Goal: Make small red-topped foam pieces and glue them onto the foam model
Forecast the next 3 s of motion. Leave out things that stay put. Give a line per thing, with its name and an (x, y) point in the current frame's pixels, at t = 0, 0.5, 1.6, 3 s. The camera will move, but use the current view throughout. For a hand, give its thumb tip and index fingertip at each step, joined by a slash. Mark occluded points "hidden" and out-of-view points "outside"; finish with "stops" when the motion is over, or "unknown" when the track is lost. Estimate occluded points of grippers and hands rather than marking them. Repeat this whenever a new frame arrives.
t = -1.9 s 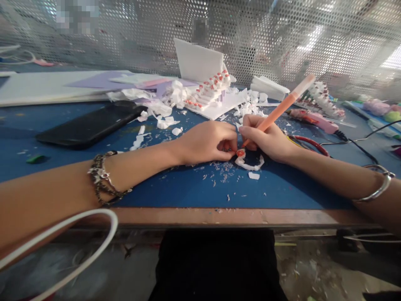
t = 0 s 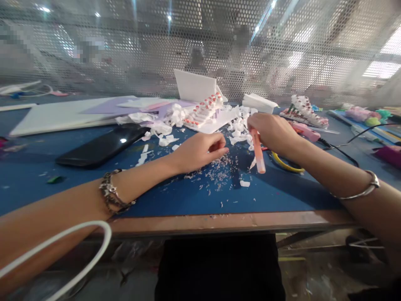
orange marker pen: (258, 150) (222, 167) (210, 164) (211, 164)
left hand: (229, 150)/(220, 153) (228, 148)/(223, 149) (224, 154)/(215, 162) (222, 153)/(216, 158)
right hand: (259, 130)/(254, 133) (244, 139)/(243, 131) (240, 140)/(243, 143) (267, 115)/(265, 112)

